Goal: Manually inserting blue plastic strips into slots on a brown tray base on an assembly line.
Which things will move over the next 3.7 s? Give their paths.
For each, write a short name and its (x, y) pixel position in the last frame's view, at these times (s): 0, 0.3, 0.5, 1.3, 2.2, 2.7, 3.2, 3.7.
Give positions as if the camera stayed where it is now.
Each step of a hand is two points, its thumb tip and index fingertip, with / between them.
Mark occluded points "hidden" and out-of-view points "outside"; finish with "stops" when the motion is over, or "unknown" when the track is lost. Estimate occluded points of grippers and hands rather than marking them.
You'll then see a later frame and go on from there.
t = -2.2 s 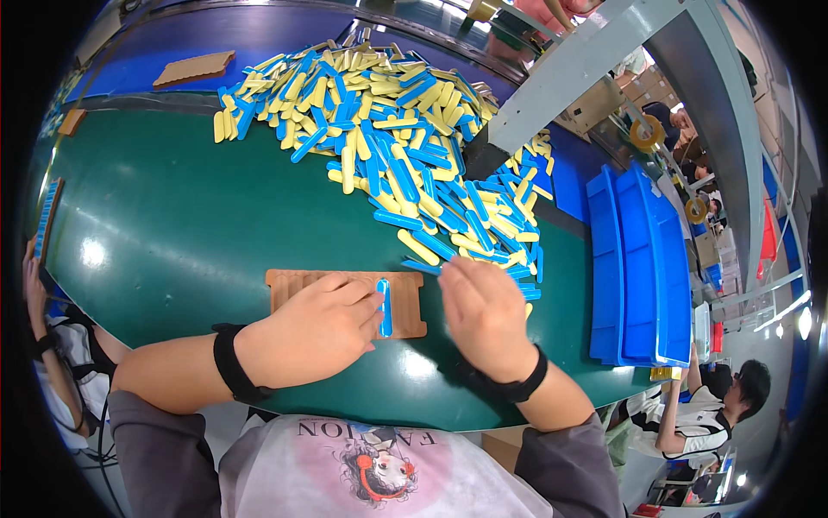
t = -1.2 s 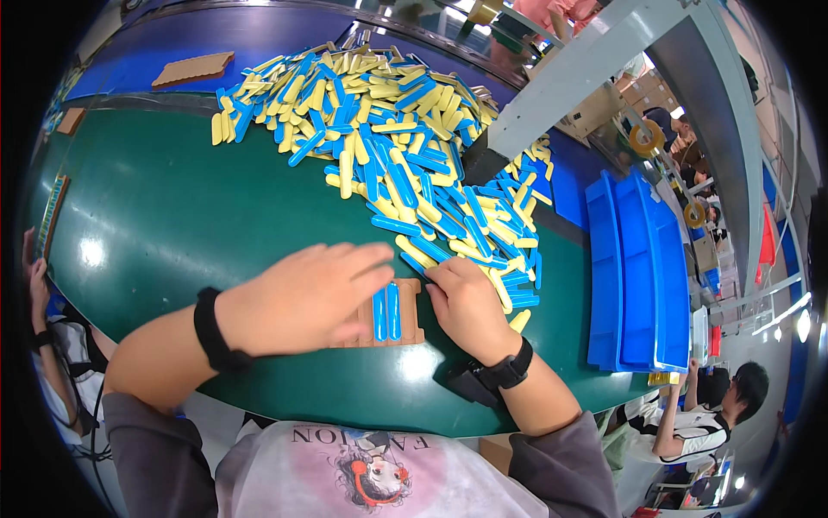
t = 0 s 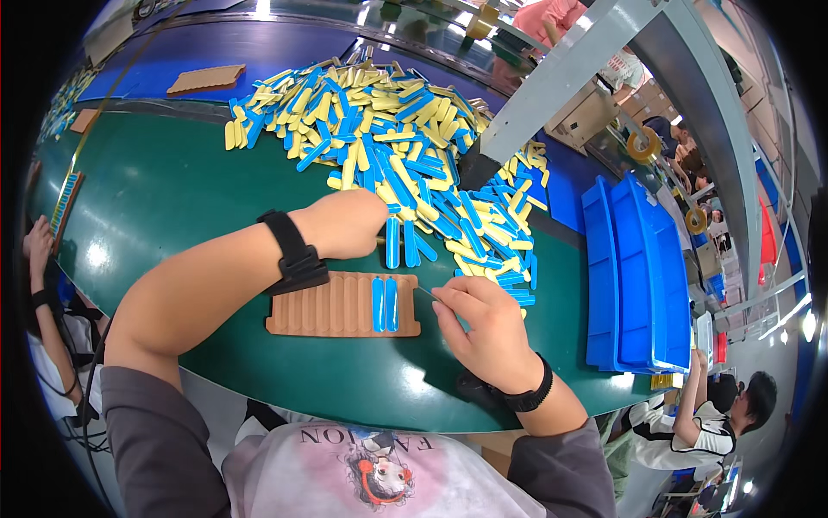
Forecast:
blue plastic strip: (426, 291) (409, 309) stops
blue plastic strip: hidden hidden hidden hidden (409, 238) (361, 313) (368, 307) (366, 304)
blue plastic strip: hidden hidden hidden hidden (388, 261) (336, 315) (339, 305) (337, 302)
left hand: (363, 234)/(362, 230) (345, 280)/(356, 263) (344, 340)/(346, 327) (357, 237)/(372, 223) (365, 255)/(363, 252) (317, 310)/(314, 301) (313, 317)/(335, 302) (347, 240)/(354, 240)
right hand: (440, 309)/(436, 293) (415, 331)/(414, 314) (404, 352)/(412, 325) (408, 262)/(408, 252) (423, 252)/(423, 246) (380, 323)/(373, 307) (385, 321)/(370, 300) (392, 252)/(395, 245)

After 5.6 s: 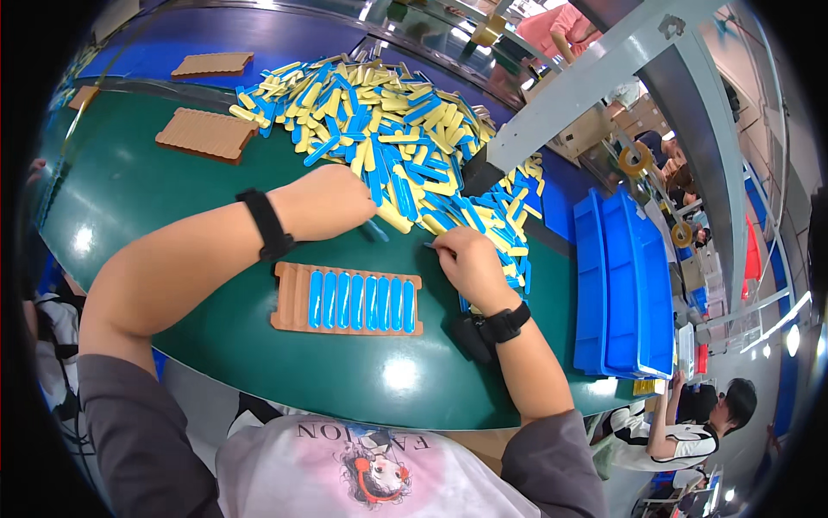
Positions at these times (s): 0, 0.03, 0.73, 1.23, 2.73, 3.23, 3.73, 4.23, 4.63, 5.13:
brown slotted tray: (207, 135) (207, 135) (207, 135) (207, 135) (231, 91) (342, 293) (347, 306) stops
blue plastic strip: (431, 246) (431, 248) (316, 308) (307, 294) hidden hidden hidden hidden hidden hidden
blue plastic strip: (375, 229) (370, 230) (291, 311) (293, 301) hidden hidden hidden hidden hidden hidden
blue plastic strip: hidden hidden hidden hidden hidden hidden hidden (376, 294) (371, 310) (370, 312)
blue plastic strip: hidden hidden hidden hidden hidden hidden (451, 236) (414, 278) (383, 312) (384, 312)
left hand: (348, 214)/(344, 213) (346, 213)/(342, 212) (271, 298)/(280, 291) (269, 293)/(278, 287) (196, 139)/(214, 50) (322, 328)/(331, 262) (364, 198)/(366, 195) (366, 337)/(382, 302) (347, 327)/(356, 315) (357, 227)/(369, 215)
right hand: (441, 249)/(436, 248) (442, 250)/(438, 249) (333, 348)/(322, 327) (325, 329)/(310, 306) (173, 290)/(166, 249) (416, 227)/(417, 221) (434, 240)/(436, 231) (391, 332)/(385, 310) (395, 325)/(385, 302) (406, 237)/(405, 229)

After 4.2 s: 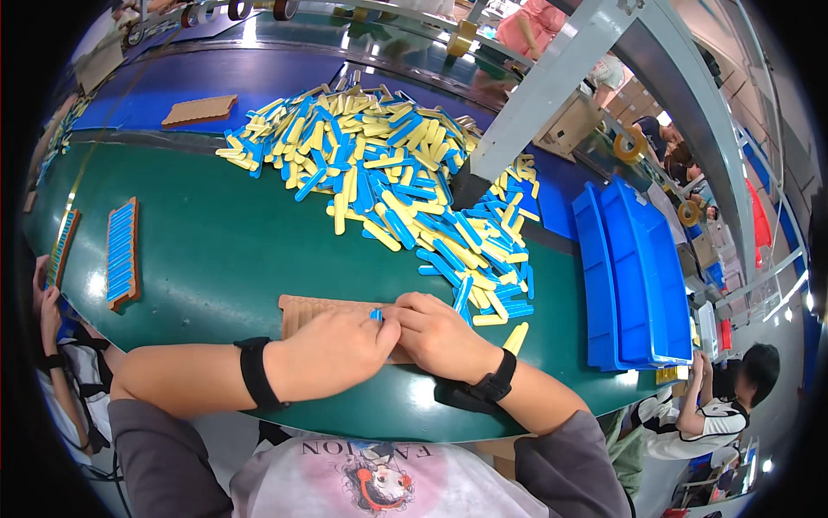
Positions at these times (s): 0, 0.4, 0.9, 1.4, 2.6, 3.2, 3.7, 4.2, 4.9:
blue plastic strip: (375, 316) (372, 332) stops
blue plastic strip: (410, 297) (384, 333) stops
blue plastic strip: hidden hidden hidden (416, 262) (401, 340) (398, 332) stops
blue plastic strip: hidden hidden hidden hidden hidden hidden (440, 265) (413, 336) (412, 328)
blue plastic strip: hidden hidden hidden hidden (370, 248) (370, 248) (357, 296) (342, 353) (347, 337)
left hand: (371, 358)/(382, 323) (352, 350)/(359, 338) (353, 253)/(363, 240) (370, 259)/(371, 243) (327, 362)/(337, 344) (319, 375)/(342, 297) (367, 256)/(365, 249) (323, 367)/(329, 360) (334, 313)/(350, 304)
right hand: (396, 351)/(387, 330) (400, 344)/(386, 322) (402, 257)/(400, 249) (433, 267)/(434, 269) (409, 379)/(402, 353) (426, 334)/(420, 305) (451, 274)/(449, 268) (431, 354)/(425, 343) (463, 284)/(458, 270)

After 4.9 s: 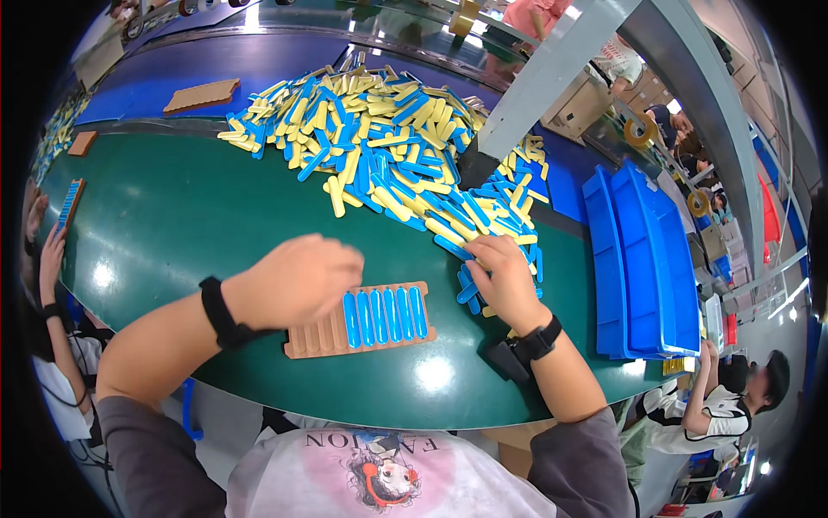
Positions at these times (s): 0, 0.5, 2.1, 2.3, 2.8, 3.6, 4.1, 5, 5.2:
blue plastic strip: hidden hidden hidden hidden (344, 251) (303, 319) (314, 312) (311, 307) (315, 322)
left hand: (337, 295)/(353, 285) (409, 345)/(407, 339) (420, 237)/(420, 234) (412, 235)/(411, 231) (322, 244)/(331, 239) (292, 355)/(289, 342) (309, 369)/(311, 334) (307, 364)/(315, 314) (307, 356)/(317, 311)
right hand: (470, 266)/(465, 252) (457, 270)/(454, 261) (404, 345)/(414, 321) (399, 347)/(411, 327) (382, 283)/(393, 272) (449, 258)/(450, 244) (456, 234)/(450, 232) (350, 355)/(346, 340) (347, 355)/(344, 339)

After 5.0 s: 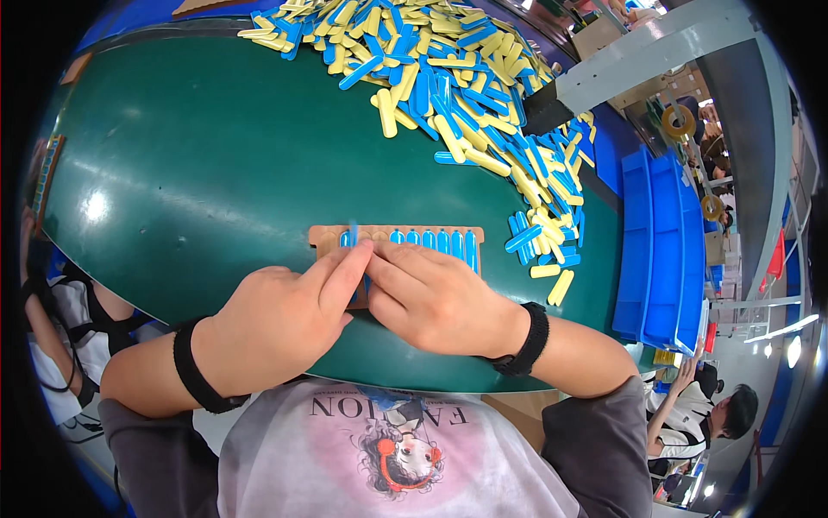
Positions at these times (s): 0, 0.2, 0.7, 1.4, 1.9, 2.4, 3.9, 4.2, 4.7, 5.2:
blue plastic strip: (347, 246) (349, 265) stops
blue plastic strip: (354, 236) (368, 240) (366, 264) stops
blue plastic strip: hidden hidden (327, 212) (463, 255) (481, 224) (424, 227) hidden hidden hidden hidden
blue plastic strip: hidden hidden hidden hidden hidden (292, 185) hidden (362, 339) (333, 277) (331, 262)
left hand: (333, 316)/(353, 256) (334, 305)/(355, 252) (284, 216)/(301, 209) (462, 205)/(454, 205) (438, 132)/(439, 131) (274, 205)/(280, 191) (344, 358)/(351, 355) (321, 347)/(332, 346) (307, 281)/(310, 275) (231, 136)/(279, 102)
right hand: (388, 308)/(387, 290) (384, 306)/(384, 288) (392, 294)/(376, 261) (472, 290)/(477, 281) (479, 277)/(489, 263) (431, 284)/(436, 274) (393, 373)/(378, 355) (424, 366)/(406, 355) (486, 274)/(480, 257) (478, 310)/(471, 216)

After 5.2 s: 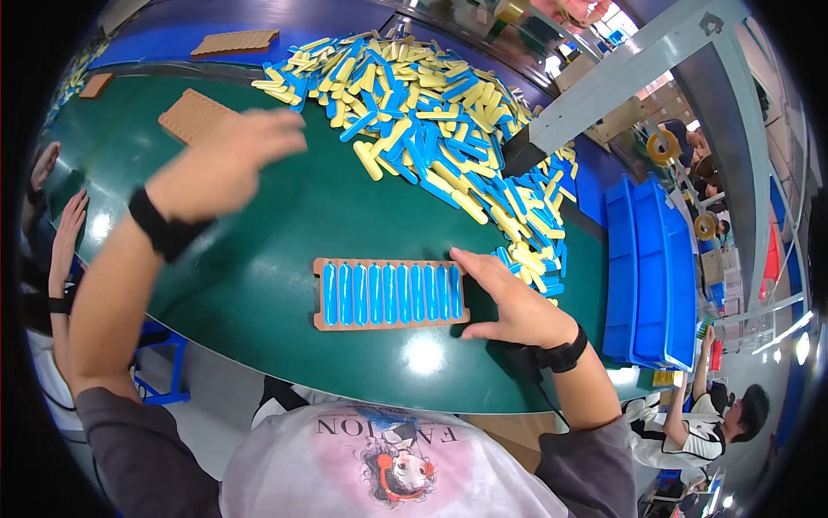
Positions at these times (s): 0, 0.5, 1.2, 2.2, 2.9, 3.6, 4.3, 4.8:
brown slotted tray: (391, 293) (284, 270) (69, 159) stops
brown slotted tray: (201, 120) (190, 82) (287, 206) (367, 283) stops
blue plastic strip: hidden hidden hidden hidden (392, 179) (389, 277) (390, 279) (389, 286)
blue plastic strip: hidden hidden hidden hidden (483, 229) (415, 283) (403, 281) (404, 283)
left hand: (244, 178)/(285, 151) (179, 109)/(191, 51) (297, 242)/(338, 150) (423, 186)/(420, 179) (377, 176)/(407, 175) (370, 308)/(394, 289) (368, 337)/(385, 301) (379, 288)/(394, 261)
right hand: (464, 337)/(454, 252) (376, 315)/(369, 225) (387, 159)/(385, 156) (496, 216)/(485, 198) (500, 222)/(500, 206) (421, 271)/(417, 259) (407, 329)/(406, 287) (442, 212)/(438, 201)

